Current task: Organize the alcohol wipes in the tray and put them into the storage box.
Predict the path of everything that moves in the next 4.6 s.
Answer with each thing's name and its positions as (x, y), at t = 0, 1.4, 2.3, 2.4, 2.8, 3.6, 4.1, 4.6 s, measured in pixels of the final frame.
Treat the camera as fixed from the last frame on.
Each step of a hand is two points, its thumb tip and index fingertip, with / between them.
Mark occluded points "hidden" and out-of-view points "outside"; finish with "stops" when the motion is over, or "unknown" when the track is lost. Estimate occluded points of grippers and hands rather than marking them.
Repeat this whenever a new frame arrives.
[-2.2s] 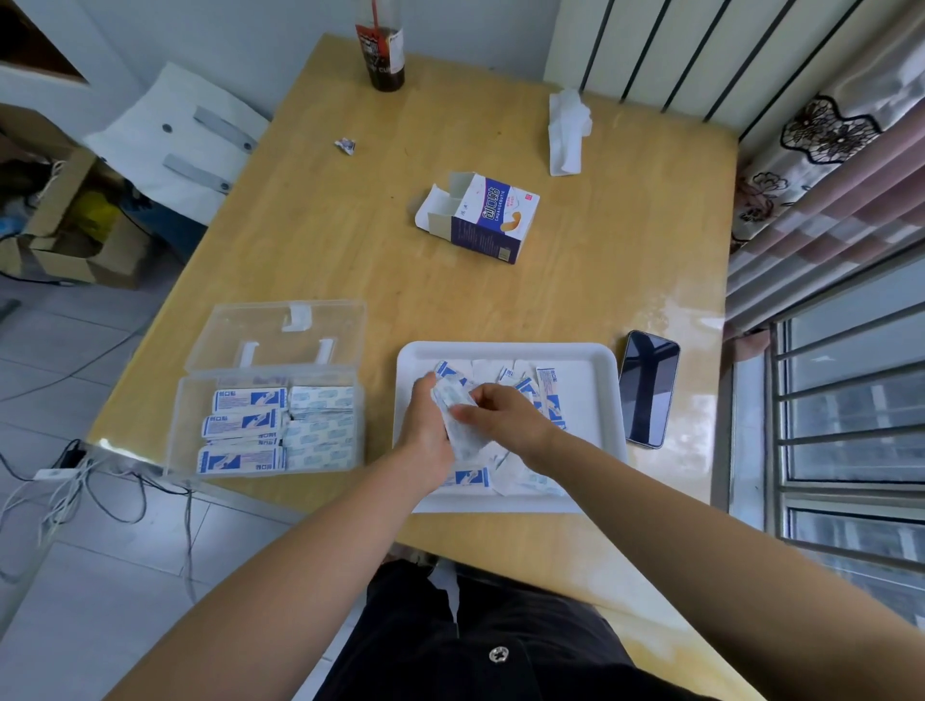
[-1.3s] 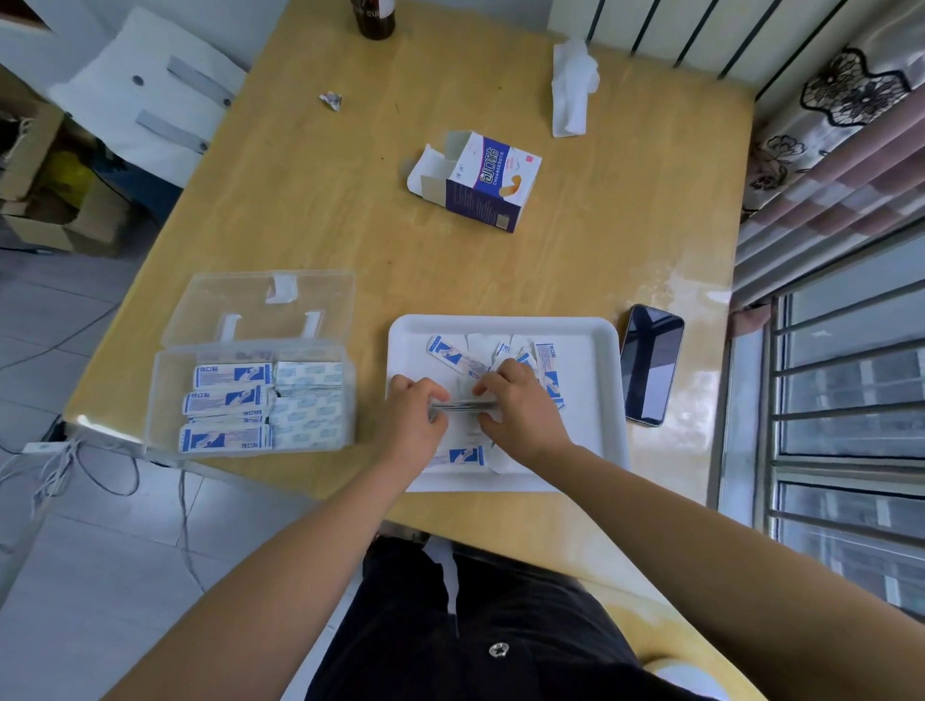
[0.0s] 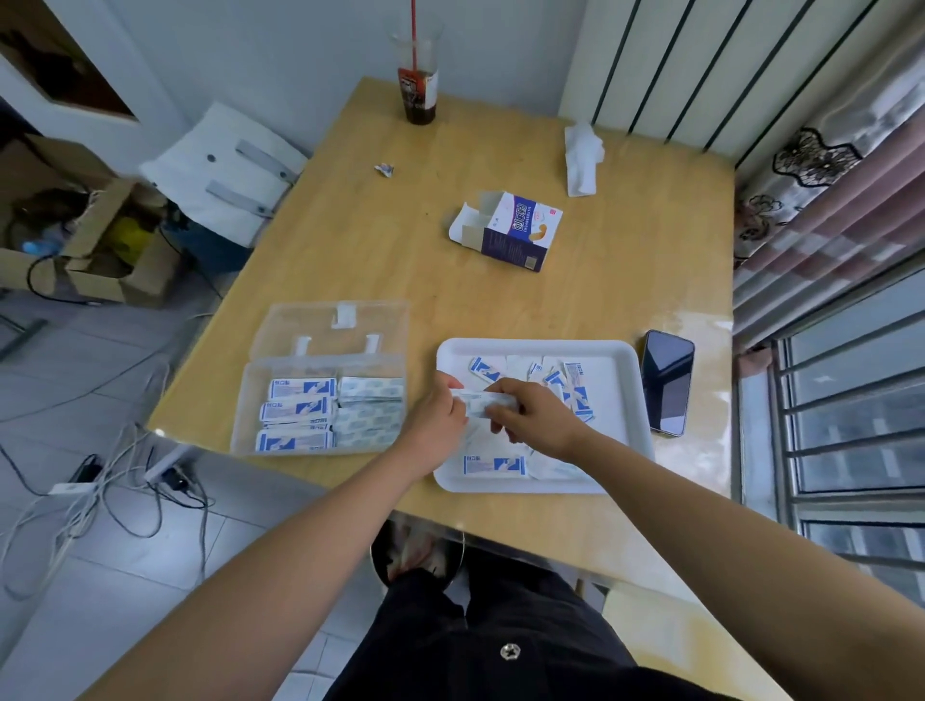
stack of green-patterned white packets: (483, 403) (366, 411) hidden hidden hidden hidden hidden hidden
stack of blue-and-white packets: hidden hidden hidden hidden (502, 377) (497, 385) (496, 380) (524, 385)
blue-and-white wipe packet: hidden hidden hidden hidden hidden (592, 372) (573, 394) (606, 401)
left hand: (458, 401)/(461, 392) (332, 399)/(346, 403) (355, 379)/(358, 388) (381, 368)/(386, 380) (481, 382)/(489, 372) (485, 378)/(481, 372) (492, 379)/(492, 381) (518, 389)/(510, 395)
right hand: (490, 406)/(486, 409) (409, 383)/(412, 377) (411, 380)/(414, 386) (439, 378)/(436, 386) (562, 380)/(567, 377) (585, 388)/(610, 393) (570, 411)/(590, 405) (591, 412)/(597, 409)

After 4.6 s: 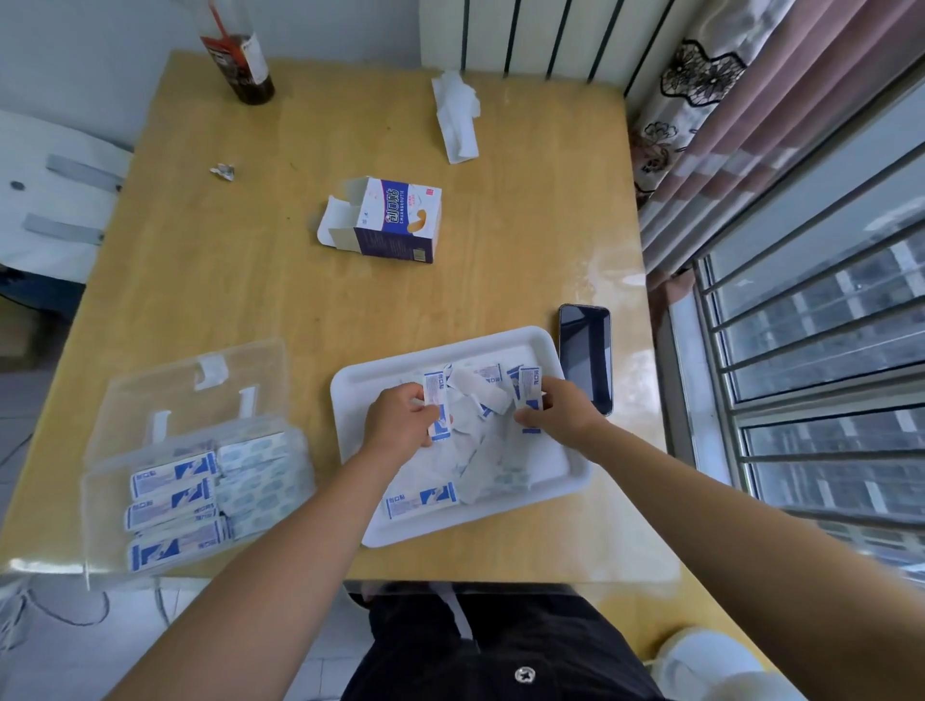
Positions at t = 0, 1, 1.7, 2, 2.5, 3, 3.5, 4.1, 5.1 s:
stack of blue-and-white packets: (437, 403) (449, 401) (447, 407) (425, 404) (418, 416) (426, 417) (429, 406) (411, 425) (416, 414)
blue-and-white wipe packet: (529, 397) (476, 395) hidden hidden hidden hidden hidden hidden hidden
blue-and-white wipe packet: hidden hidden hidden hidden (447, 377) (447, 377) (455, 381) (462, 385) (490, 365)
left hand: (432, 409)/(423, 419) (453, 396)/(456, 407) (444, 395)/(455, 397) (423, 395)/(443, 387) (420, 407)/(439, 403) (424, 403)/(446, 403) (432, 390)/(452, 395) (408, 414)/(428, 408) (414, 404)/(434, 401)
right hand: (516, 413)/(522, 407) (458, 421)/(474, 393) (459, 416)/(466, 418) (479, 391)/(484, 395) (483, 393)/(496, 396) (482, 399)/(481, 386) (433, 406)/(442, 408) (482, 383)/(498, 384) (504, 368)/(506, 373)

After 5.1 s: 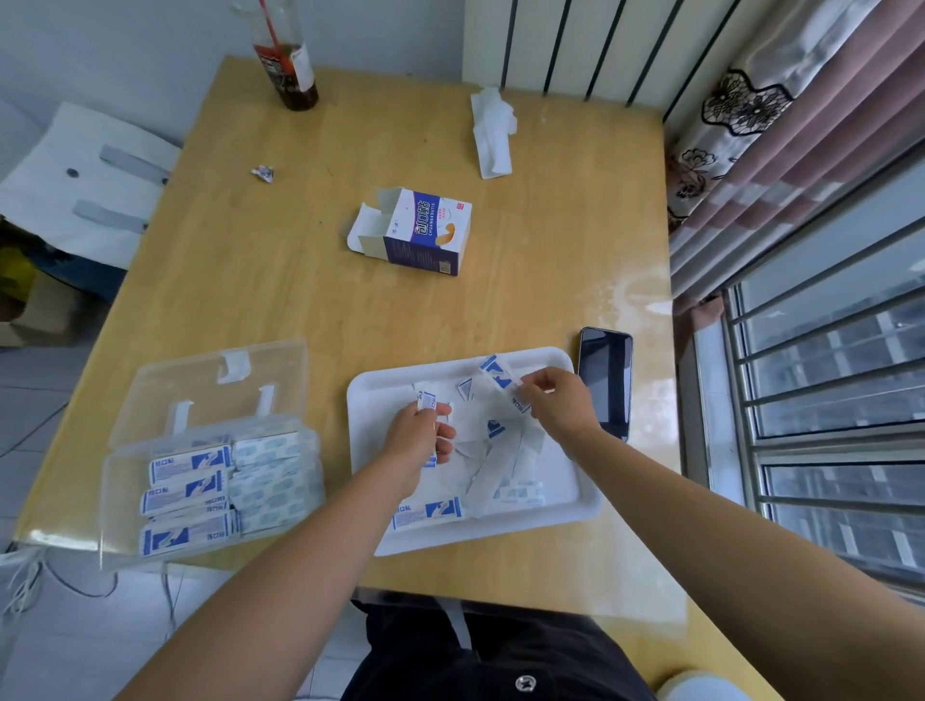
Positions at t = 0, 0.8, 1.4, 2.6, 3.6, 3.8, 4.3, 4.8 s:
stack of blue-and-white packets: (428, 426) (430, 431) (441, 428) (402, 435) (370, 438) (371, 460) (369, 479) (411, 466)
blue-and-white wipe packet: hidden hidden (479, 412) (406, 429) hidden hidden hidden hidden
blue-and-white wipe packet: (426, 512) (426, 512) (426, 512) (426, 512) (426, 512) (420, 514) (438, 471) hidden
left hand: (427, 416)/(447, 414) (431, 424)/(450, 408) (465, 430)/(465, 426) (408, 426)/(404, 431) (372, 426)/(389, 421) (374, 450)/(394, 444) (373, 464)/(393, 460) (421, 422)/(435, 439)
right hand: (520, 387)/(521, 392) (472, 418)/(485, 408) (483, 412)/(489, 411) (414, 434)/(418, 414) (454, 438)/(462, 421) (430, 510)/(435, 486) (452, 487)/(454, 477) (413, 471)/(424, 457)

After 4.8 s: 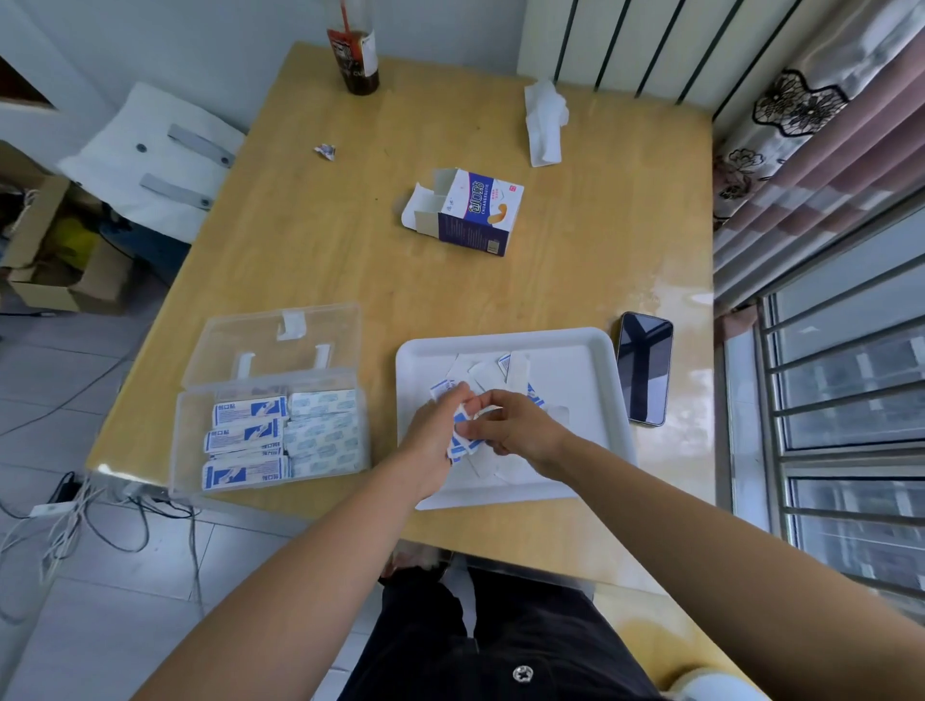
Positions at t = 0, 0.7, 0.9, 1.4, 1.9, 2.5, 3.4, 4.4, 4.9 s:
stack of blue-and-white packets: (457, 425) (487, 435) (489, 432) (497, 427) (442, 407) (291, 408) (258, 434) (243, 444) (243, 444)
left hand: (468, 385)/(480, 402) (475, 439)/(478, 423) (481, 439)/(477, 420) (474, 426)/(481, 420) (415, 395)/(424, 406) (250, 405)/(264, 411) (179, 430)/(176, 418) (425, 389)/(431, 386) (460, 392)/(443, 368)
right hand: (459, 429)/(470, 417) (508, 438)/(509, 426) (507, 444)/(515, 427) (517, 430)/(515, 429) (461, 406)/(454, 421) (299, 411)/(313, 407) (264, 430)/(279, 423) (474, 398)/(471, 396) (498, 410)/(512, 405)

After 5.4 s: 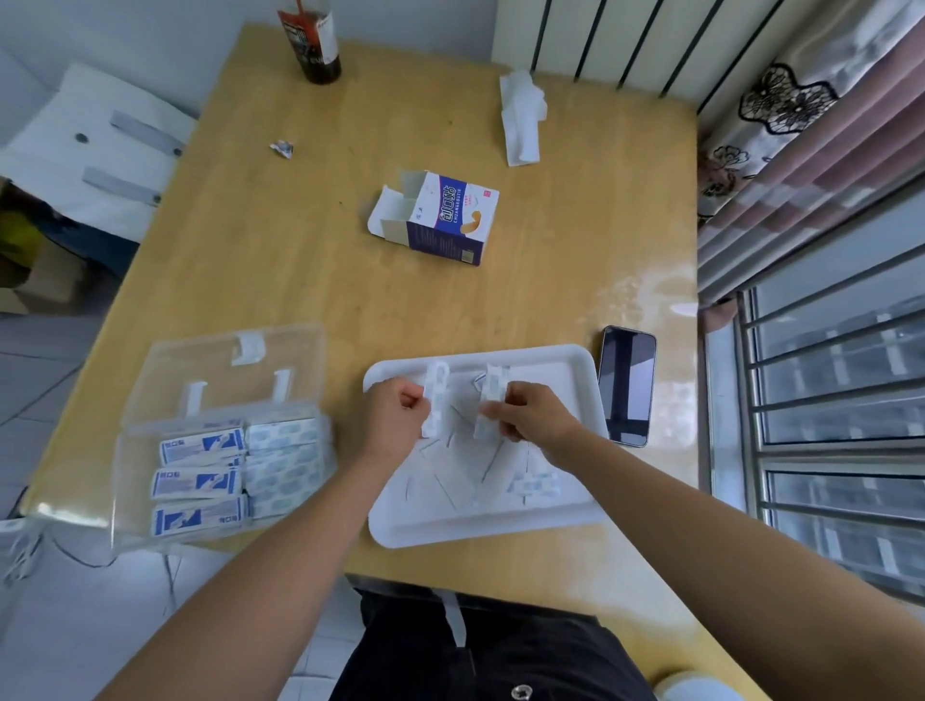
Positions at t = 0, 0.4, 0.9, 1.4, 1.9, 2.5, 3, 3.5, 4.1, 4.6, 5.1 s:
bunch of green-patterned white packets: (434, 399) (463, 409) (402, 432) (383, 425) (403, 430) (399, 441) (379, 430) (378, 439) (375, 442) (376, 445) (385, 445)
blue-and-white wipe packet: hidden hidden hidden hidden (454, 423) (424, 431) (435, 420) (429, 402) stops
left hand: (421, 399)/(423, 401) (450, 409)/(457, 409) (401, 417)/(403, 410) (380, 437)/(397, 426) (398, 442)/(417, 437) (397, 436)/(423, 444) (374, 440)/(400, 439) (375, 451)/(399, 450) (373, 456)/(396, 453) (379, 456)/(396, 453) (394, 451)/(410, 448)
right hand: (480, 409)/(508, 412) (455, 419)/(471, 396) (441, 453)/(454, 428) (435, 478)/(444, 431) (438, 449)/(451, 434) (437, 426)/(431, 436) (449, 410)/(444, 411) (437, 496)/(444, 439) (437, 477)/(443, 440) (453, 448)/(460, 459) (435, 446)/(448, 442)

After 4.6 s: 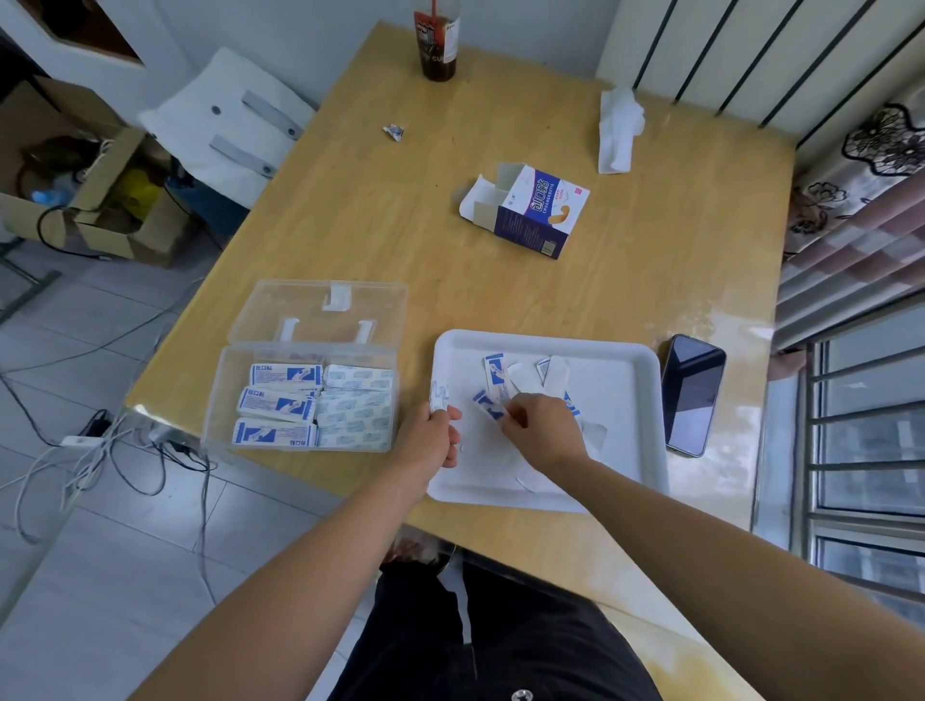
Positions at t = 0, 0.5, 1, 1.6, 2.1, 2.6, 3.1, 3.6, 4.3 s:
bunch of green-patterned white packets: (439, 403) (447, 405) (447, 406) (447, 410) (467, 404) (491, 387) (507, 386) (504, 381) (498, 370)
blue-and-white wipe packet: (493, 409) (496, 408) (531, 384) stops
blue-and-white wipe packet: hidden hidden hidden (499, 438) (503, 403) (501, 381) hidden hidden hidden
left hand: (440, 413)/(456, 415) (456, 411)/(469, 413) (450, 416)/(463, 413) (451, 420)/(467, 418) (478, 415)/(487, 413) (493, 401)/(508, 398) (502, 400)/(521, 390) (507, 388)/(518, 388) (511, 381)/(520, 384)
right hand: (510, 421)/(515, 432) (495, 412)/(508, 412) (499, 431)/(516, 413) (518, 445)/(524, 445) (518, 411)/(514, 404) (583, 381)/(575, 350) (543, 401)/(568, 365) (545, 396)/(585, 371) (563, 378)/(567, 380)

